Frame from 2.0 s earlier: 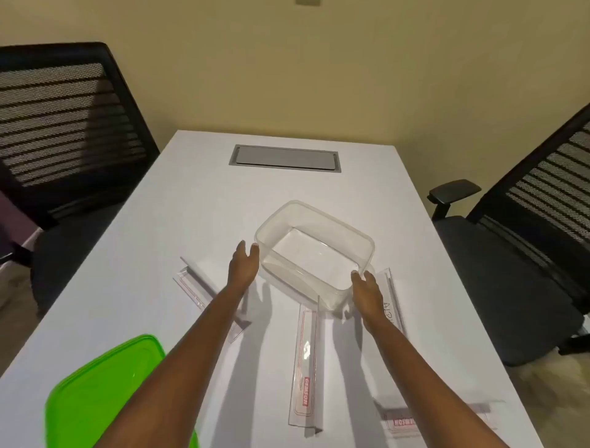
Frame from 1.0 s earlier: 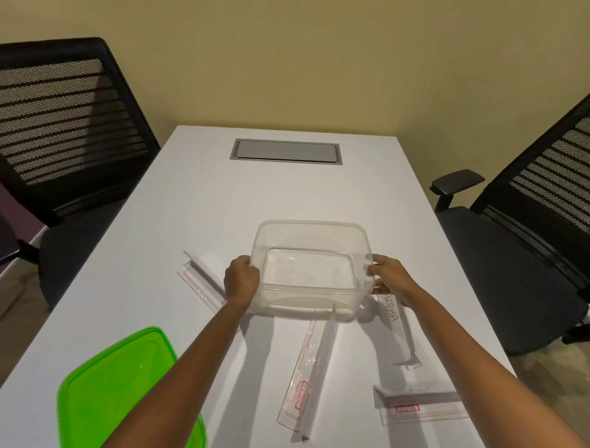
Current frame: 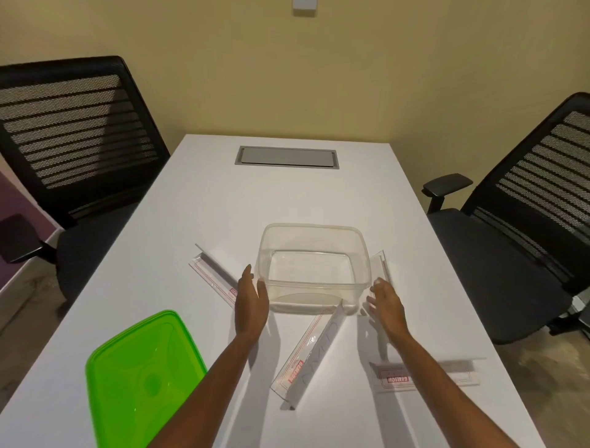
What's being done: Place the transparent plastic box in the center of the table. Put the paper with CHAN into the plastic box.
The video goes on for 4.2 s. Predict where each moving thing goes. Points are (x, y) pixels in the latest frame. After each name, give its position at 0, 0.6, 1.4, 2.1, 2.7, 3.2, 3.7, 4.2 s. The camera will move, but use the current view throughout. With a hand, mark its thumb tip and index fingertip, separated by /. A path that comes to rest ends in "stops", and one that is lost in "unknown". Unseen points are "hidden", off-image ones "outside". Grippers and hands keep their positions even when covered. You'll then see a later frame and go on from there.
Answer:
CHAN name card: (311, 357) (315, 345) (348, 344) (353, 323) (325, 280) (319, 249) (312, 249) (315, 256)
left hand: (259, 280)/(249, 266) (299, 364)/(298, 370) (340, 386)/(346, 390) (309, 308)/(298, 286) (269, 273)/(275, 267) (266, 244)/(266, 237) (274, 246)/(265, 242) (290, 256)/(275, 235)
right hand: (376, 282)/(371, 279) (339, 356)/(340, 350) (340, 363)/(335, 356) (364, 358)/(358, 335) (363, 286)/(356, 276) (366, 241)/(363, 239) (340, 240)/(344, 230) (336, 251)/(334, 241)

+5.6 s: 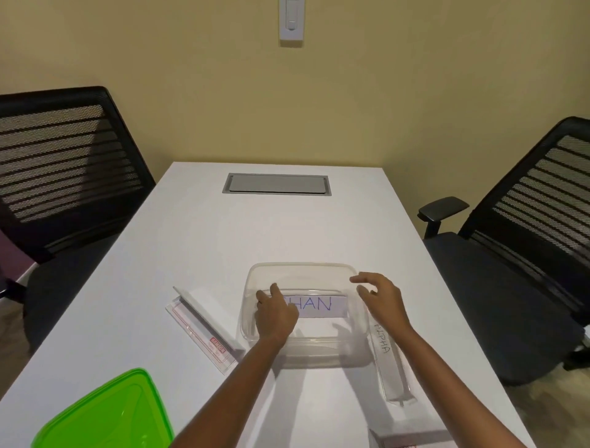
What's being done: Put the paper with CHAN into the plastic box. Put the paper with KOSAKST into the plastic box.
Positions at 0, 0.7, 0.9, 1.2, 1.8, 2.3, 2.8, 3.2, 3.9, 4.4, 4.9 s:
KOSAKSI name card: (415, 439) (432, 446) outside (440, 417) (427, 370) (360, 338) (310, 314) (311, 317) (306, 323) (306, 330) (305, 347)
left hand: (288, 303)/(273, 286) (371, 420)/outside (373, 422)/outside (371, 425)/(378, 436) (344, 385)/(355, 377) (281, 332)/(286, 321) (251, 310)/(259, 320) (265, 310)/(259, 308) (277, 322)/(265, 310) (277, 323)/(273, 320) (301, 310)/(297, 292)
right hand: (363, 288)/(353, 280) (493, 416)/(485, 415) (492, 427)/(492, 442) (501, 414)/(500, 422) (499, 384)/(489, 359) (430, 331)/(429, 314) (365, 309)/(363, 319) (347, 311)/(355, 313) (328, 326)/(335, 312) (328, 331)/(336, 320) (360, 312)/(352, 302)

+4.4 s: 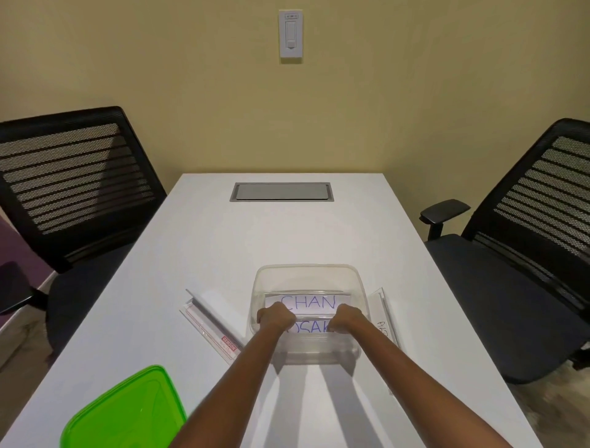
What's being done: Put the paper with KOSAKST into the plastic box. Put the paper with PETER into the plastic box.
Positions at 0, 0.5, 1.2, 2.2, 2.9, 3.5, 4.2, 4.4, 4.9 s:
KOSAKSI name card: (311, 326) (309, 339) stops
PETER / ALPHA name card: (384, 327) (384, 327) (384, 327) (401, 346) (413, 342) (365, 389) (347, 335) (338, 330) (324, 304)
left hand: (284, 321)/(280, 318) (306, 307)/(302, 291) (393, 381)/(379, 358) (404, 386)/(404, 388) (427, 386)/(435, 381) (355, 376)/(368, 388) (358, 369)/(363, 354) (335, 348)/(324, 330) (286, 308)/(290, 269)
right hand: (332, 327)/(339, 318) (361, 308)/(353, 299) (412, 380)/(416, 369) (399, 402)/(396, 397) (408, 372)/(404, 352) (410, 386)/(378, 345) (346, 396)/(339, 360) (358, 382)/(351, 359) (362, 319)/(348, 281)

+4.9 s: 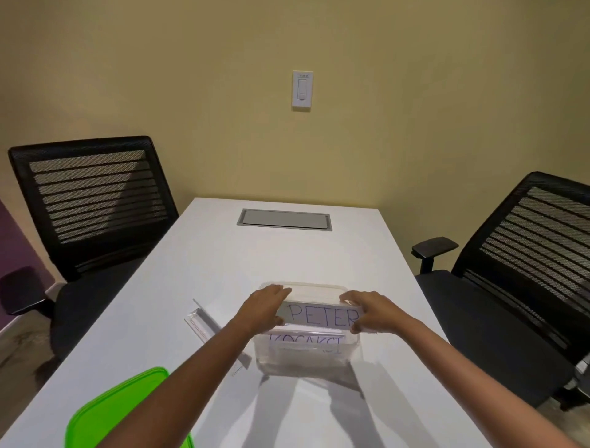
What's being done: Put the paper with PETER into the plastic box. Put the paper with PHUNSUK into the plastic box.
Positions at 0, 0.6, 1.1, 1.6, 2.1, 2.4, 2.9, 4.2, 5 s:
PETER / ALPHA name card: (318, 316) (306, 325) (303, 341) stops
PHUNSUK name card: (210, 330) (210, 330) (210, 330) (210, 330) (210, 330) (210, 330) (215, 333) (210, 315) (249, 324)
left hand: (285, 317)/(290, 283) (274, 330)/(265, 314) (261, 322)/(262, 324) (261, 325)/(262, 326) (260, 332)/(265, 321) (224, 361)/(230, 354) (214, 360)/(221, 362) (220, 338)/(217, 338) (246, 347)/(239, 349)
right hand: (351, 329)/(341, 296) (337, 332)/(326, 308) (336, 339)/(326, 323) (328, 339)/(324, 332) (314, 313)/(306, 309) (274, 349)/(263, 347) (235, 360)/(231, 339) (237, 344)/(250, 319) (298, 340)/(299, 320)

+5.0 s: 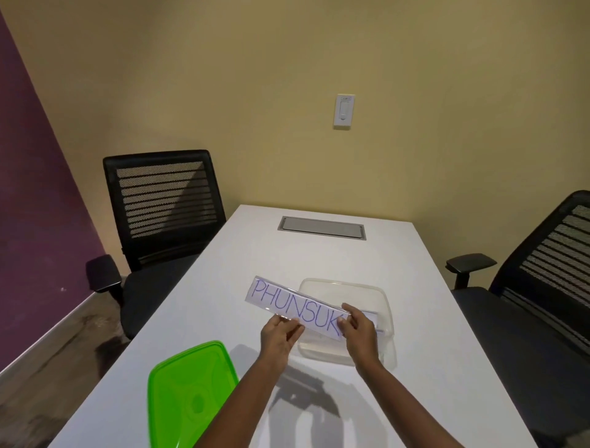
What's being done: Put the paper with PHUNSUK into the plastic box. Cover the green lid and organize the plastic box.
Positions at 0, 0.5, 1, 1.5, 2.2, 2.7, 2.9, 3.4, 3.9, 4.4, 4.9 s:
PHUNSUK name card: (297, 308) (333, 314) (346, 297) (344, 303) (342, 311) stops
green plastic lid: (196, 402) (196, 402) (196, 402) (196, 402) (196, 402) (196, 402) (196, 402) (196, 402) (200, 407) (228, 367) (273, 288)
left hand: (297, 323)/(292, 322) (283, 313)/(284, 301) (309, 291)/(309, 289) (320, 295)/(311, 292) (317, 303)/(314, 306) (319, 301)/(320, 287) (311, 337)/(314, 315) (244, 379)/(227, 355) (184, 431)/(157, 431) (204, 393)/(194, 386) (266, 323)/(276, 293)
right hand: (341, 321)/(341, 306) (382, 317)/(385, 309) (392, 300)/(393, 290) (370, 304)/(371, 294) (365, 315)/(368, 306) (372, 310)/(358, 299) (358, 329)/(340, 322) (284, 391)/(275, 372) (245, 431)/(249, 418) (261, 373)/(258, 379) (293, 283)/(292, 290)

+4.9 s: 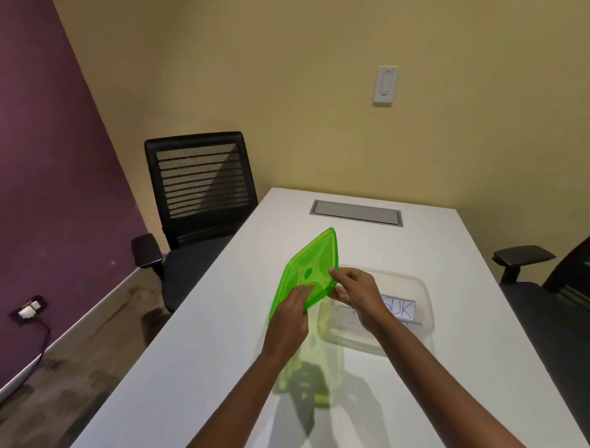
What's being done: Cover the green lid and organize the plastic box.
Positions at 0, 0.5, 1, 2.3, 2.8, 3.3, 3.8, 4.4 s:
transparent plastic box: (384, 312) (384, 312) (384, 312) (378, 323) (379, 324) (378, 323) stops
green plastic lid: (307, 273) (362, 254) (380, 275) (376, 297) stops
left hand: (300, 308)/(311, 279) (332, 246)/(334, 241) (332, 262)/(340, 261) (334, 305)/(332, 307) (333, 309)/(334, 304) (335, 311)/(337, 304) (334, 306)/(337, 307) (408, 325)/(409, 304)
right hand: (329, 270)/(328, 276) (416, 266)/(422, 263) (441, 295)/(435, 293) (428, 313)/(431, 314) (428, 311)/(422, 326) (426, 321)/(429, 333) (427, 319)/(432, 328) (423, 319)/(431, 328)

